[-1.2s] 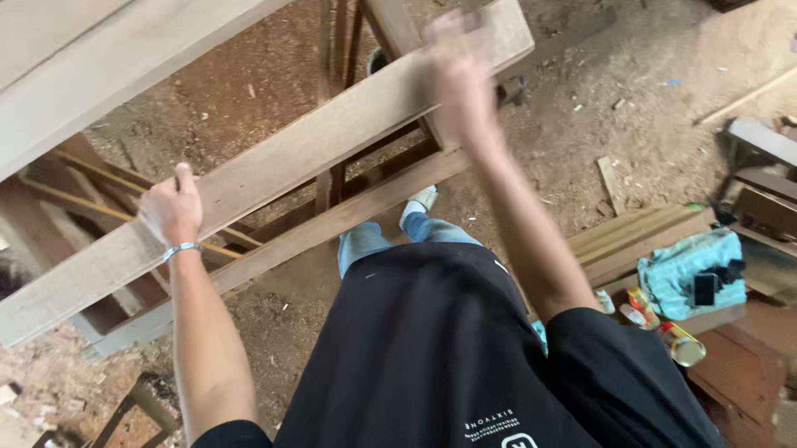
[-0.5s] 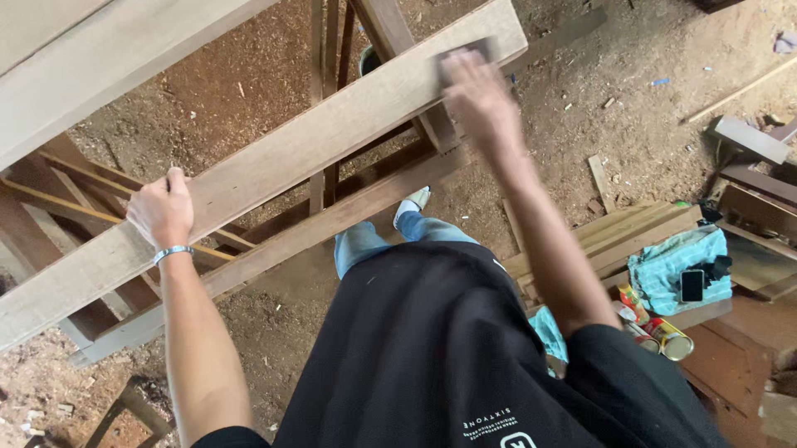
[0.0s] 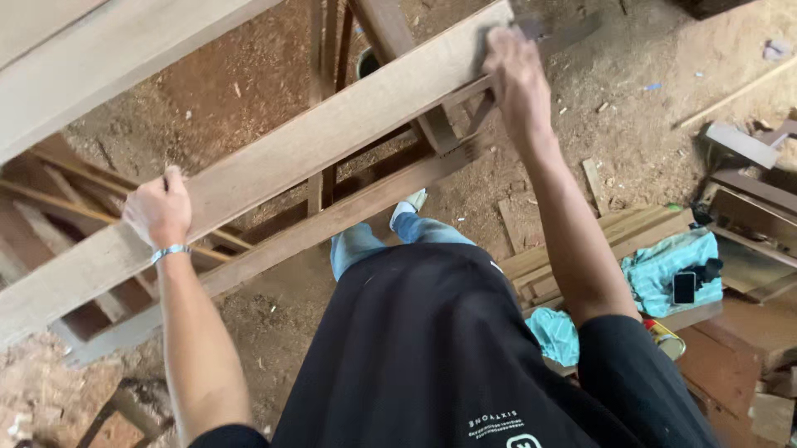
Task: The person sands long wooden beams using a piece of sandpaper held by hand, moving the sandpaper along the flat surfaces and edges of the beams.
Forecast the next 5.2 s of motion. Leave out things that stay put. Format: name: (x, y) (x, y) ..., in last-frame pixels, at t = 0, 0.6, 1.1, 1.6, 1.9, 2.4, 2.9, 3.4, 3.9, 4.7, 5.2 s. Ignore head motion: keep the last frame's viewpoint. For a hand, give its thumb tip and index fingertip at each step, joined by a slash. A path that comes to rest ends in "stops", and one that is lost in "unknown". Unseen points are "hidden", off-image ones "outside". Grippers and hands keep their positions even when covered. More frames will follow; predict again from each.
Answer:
dark square piece of sandpaper: (511, 44) (476, 16) (441, 40) (452, 49) (504, 11) (340, 99) (324, 112) (308, 129) (277, 157) (259, 178) (267, 167)
left hand: (171, 166)/(178, 180) (169, 161)/(179, 174) (168, 160)/(179, 176) (164, 163)/(173, 178) (170, 165)/(175, 183) (164, 174)/(180, 201) (161, 173)/(181, 202) (163, 171)/(182, 200) (160, 179)/(172, 177) (299, 190)/(246, 160) (303, 157)/(276, 152)
right hand: (491, 50)/(482, 41) (465, 47)/(461, 29) (433, 53)/(452, 22) (455, 64)/(451, 41) (473, 32)/outside (335, 116)/(327, 96) (314, 131)/(306, 100) (308, 144)/(298, 115) (276, 171)/(265, 144) (330, 126)/(315, 115) (295, 104)/(301, 105)

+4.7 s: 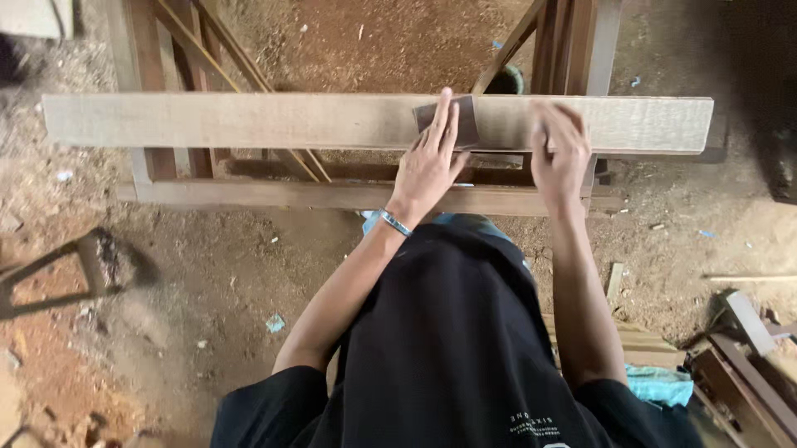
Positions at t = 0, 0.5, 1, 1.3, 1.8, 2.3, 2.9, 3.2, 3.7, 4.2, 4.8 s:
dark square piece of sandpaper: (446, 123) (457, 119) (474, 138) (443, 102) (451, 102) (451, 96) (453, 123) (416, 91) (447, 92) (422, 93) (354, 119)
left hand: (470, 157)/(452, 101) (493, 131)/(476, 111) (483, 163)/(490, 138) (463, 120)/(462, 100) (473, 112)/(459, 88) (469, 113)/(458, 87) (470, 136)/(466, 109) (445, 111)/(439, 84) (469, 110)/(460, 81) (449, 103)/(436, 77) (389, 118)/(365, 97)
right hand: (544, 122)/(538, 104) (528, 84)/(523, 86) (526, 91)/(524, 89) (530, 88)/(525, 91) (531, 88)/(527, 89) (530, 85)/(527, 83) (532, 85)/(529, 84) (536, 83)/(533, 83) (536, 86)/(533, 84) (529, 89)/(530, 86) (514, 101)/(518, 93)

